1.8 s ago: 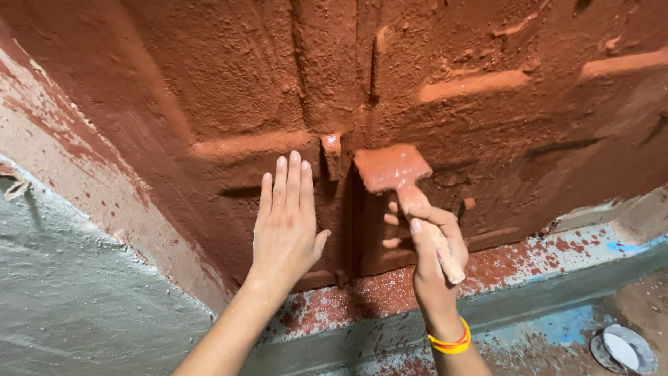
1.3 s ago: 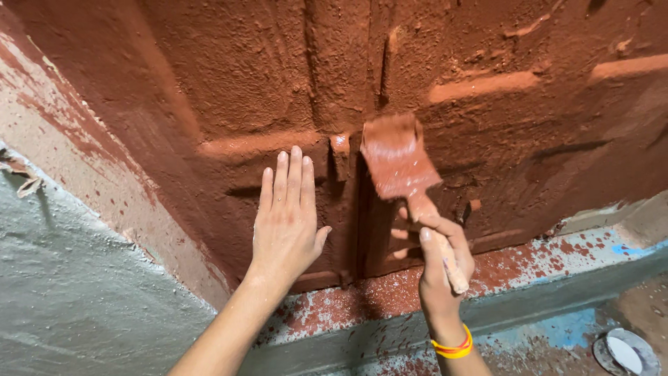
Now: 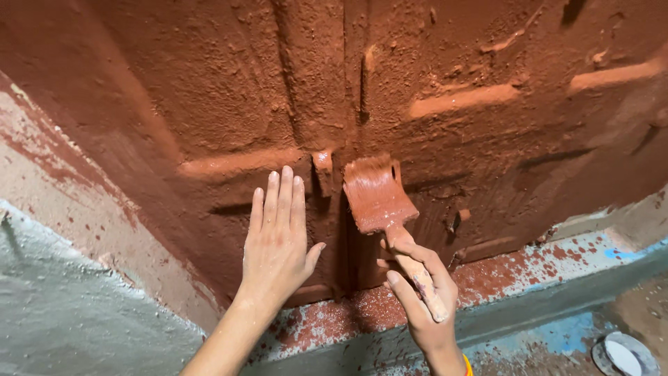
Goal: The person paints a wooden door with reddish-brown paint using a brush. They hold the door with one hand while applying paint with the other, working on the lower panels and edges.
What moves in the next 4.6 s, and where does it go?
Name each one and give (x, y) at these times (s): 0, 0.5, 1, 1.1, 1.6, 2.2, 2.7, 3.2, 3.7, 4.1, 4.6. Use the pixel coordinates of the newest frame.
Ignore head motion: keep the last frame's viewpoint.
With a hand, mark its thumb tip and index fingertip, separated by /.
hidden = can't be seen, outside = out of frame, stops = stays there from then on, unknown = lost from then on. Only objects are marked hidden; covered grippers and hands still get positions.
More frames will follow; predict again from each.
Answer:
wide paintbrush with wooden handle: (396, 231) (408, 214) (381, 228) (381, 239) (378, 209) (356, 260) (368, 230) (374, 251) (380, 209) (355, 264) (356, 201)
left hand: (322, 247)/(295, 179) (319, 248)/(287, 180) (305, 252)/(271, 183) (302, 252)/(270, 184) (289, 252)/(257, 185) (285, 262)/(249, 197) (284, 272)/(247, 199) (306, 290)/(272, 217) (316, 319)/(276, 244) (290, 285)/(256, 211) (262, 255)/(221, 182)
right hand: (394, 276)/(398, 245) (417, 259)/(413, 232) (375, 273)/(382, 257) (374, 277)/(379, 264) (384, 277)/(385, 257) (363, 293)/(359, 286) (377, 286)/(374, 274) (381, 281)/(374, 273) (387, 259)/(383, 244) (357, 293)/(352, 285) (360, 259)/(362, 244)

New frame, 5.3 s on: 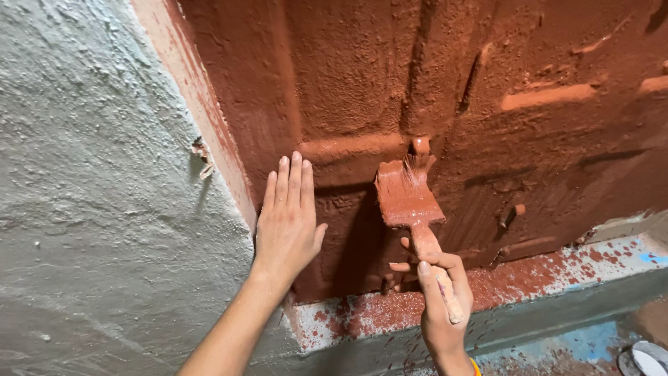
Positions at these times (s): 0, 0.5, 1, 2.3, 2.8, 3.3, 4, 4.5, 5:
wide paintbrush with wooden handle: (421, 231) (403, 212) (390, 252) (414, 200) (402, 246) (454, 193) (474, 210) (495, 199) (508, 207)
left hand: (325, 226)/(304, 163) (319, 223)/(299, 161) (318, 224)/(294, 162) (315, 227)/(292, 162) (318, 227)/(293, 163) (337, 224)/(313, 160) (397, 230)/(386, 163) (423, 228)/(405, 159) (426, 234)/(409, 163)
right hand: (426, 267)/(421, 259) (410, 250)/(408, 240) (396, 281)/(392, 275) (419, 238)/(418, 229) (409, 279)/(406, 270) (464, 238)/(463, 226) (494, 245)/(489, 235) (498, 239)/(502, 226) (514, 234)/(515, 228)

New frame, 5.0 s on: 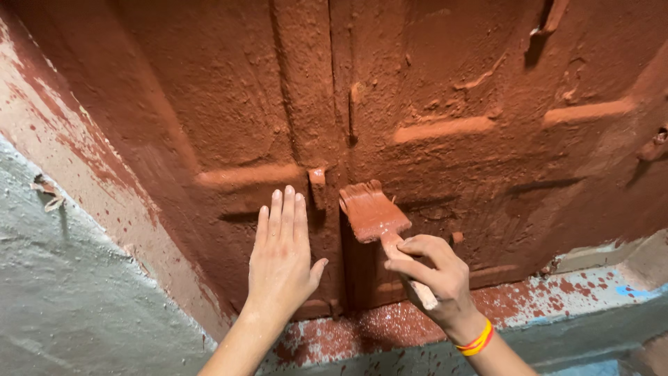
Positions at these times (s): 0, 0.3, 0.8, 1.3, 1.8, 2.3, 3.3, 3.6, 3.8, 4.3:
wide paintbrush with wooden handle: (389, 238) (388, 240) (420, 169) (412, 240) (454, 163) (423, 193) (409, 161) (432, 189) (469, 128) (461, 156)
left hand: (324, 262)/(298, 194) (321, 258)/(297, 190) (337, 248)/(310, 185) (352, 246)/(326, 183) (371, 235)/(346, 167) (357, 234)/(330, 166) (348, 203)/(321, 125) (359, 208)/(319, 131) (371, 217)/(334, 139) (372, 202)/(344, 120)
right hand: (396, 265)/(391, 260) (398, 269)/(392, 262) (424, 213)/(414, 199) (425, 278)/(413, 266) (467, 197)/(453, 185) (443, 236)/(426, 224) (428, 211)/(411, 199) (458, 222)/(436, 210) (481, 157)/(472, 146) (478, 196)/(464, 184)

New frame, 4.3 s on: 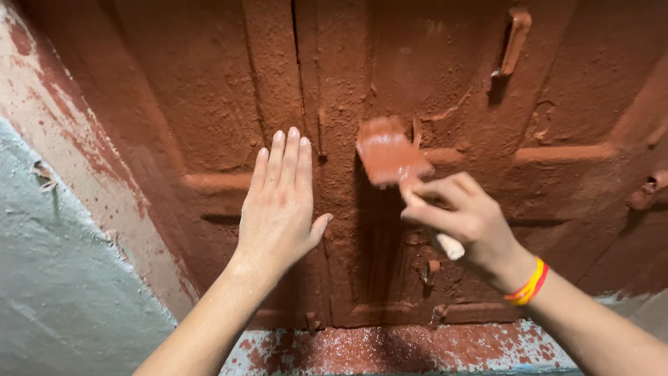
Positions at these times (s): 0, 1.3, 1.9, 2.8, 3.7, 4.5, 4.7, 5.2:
wide paintbrush with wooden handle: (407, 183) (399, 192) (372, 147) (377, 156) (388, 174) (525, 137) (513, 173) (567, 202)
left hand: (327, 218)/(301, 140) (336, 224)/(314, 151) (309, 216)/(276, 143) (317, 228)/(290, 156) (322, 235)/(307, 169) (358, 230)/(346, 162) (368, 233)/(361, 167) (429, 244)/(429, 178)
right hand: (421, 223)/(406, 210) (423, 241)/(402, 221) (391, 191)/(374, 182) (392, 205)/(376, 192) (404, 215)/(391, 200) (528, 179)/(520, 165) (524, 219)/(513, 203) (581, 230)/(571, 219)

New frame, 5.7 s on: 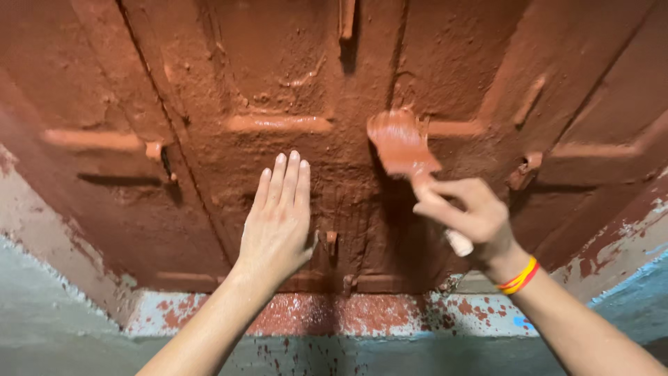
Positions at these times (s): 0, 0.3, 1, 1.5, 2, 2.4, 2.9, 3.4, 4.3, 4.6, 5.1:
wide paintbrush with wooden handle: (420, 180) (396, 222) (327, 232) (293, 174) (291, 240) (268, 177) (221, 233) (168, 179) (162, 189) (189, 229) (247, 172)
left hand: (308, 237)/(302, 162) (309, 237)/(305, 171) (232, 260)/(213, 200) (219, 249)/(203, 187) (223, 262)/(199, 201) (213, 243)/(184, 180) (159, 239)/(135, 176) (131, 236)/(103, 172) (122, 239)/(95, 178) (137, 240)/(113, 178) (174, 218)/(148, 152)
right hand: (432, 219)/(420, 206) (411, 255)/(395, 245) (336, 267)/(320, 255) (300, 215)/(281, 201) (302, 273)/(283, 262) (283, 216)/(263, 207) (230, 269)/(211, 258) (180, 220)/(153, 210) (172, 232)/(146, 222) (193, 269)/(175, 255) (253, 213)/(236, 201)

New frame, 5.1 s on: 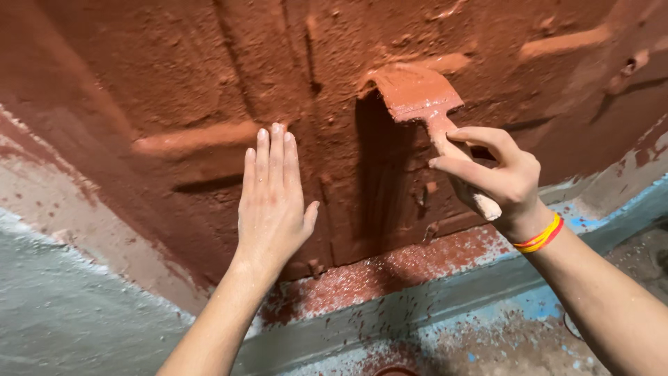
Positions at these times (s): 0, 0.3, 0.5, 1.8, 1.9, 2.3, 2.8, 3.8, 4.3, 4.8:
wide paintbrush with wooden handle: (438, 126) (483, 149) (516, 134) (558, 101) (533, 128) (510, 170) (563, 125) (636, 127) outside (663, 113)
left hand: (315, 205)/(284, 136) (364, 192)/(340, 122) (391, 181)/(372, 112) (454, 159)/(450, 93) (446, 169)/(444, 109) (407, 212)/(398, 148) (442, 192)/(441, 126) (529, 147)/(531, 83) (553, 116)/(563, 42) (546, 115)/(557, 43)
right hand: (452, 169)/(438, 160) (501, 182)/(489, 173) (534, 163)/(523, 154) (573, 146)/(570, 131) (552, 168)/(543, 156) (519, 195)/(511, 187) (589, 159)/(564, 143) (645, 146)/(643, 134) outside outside

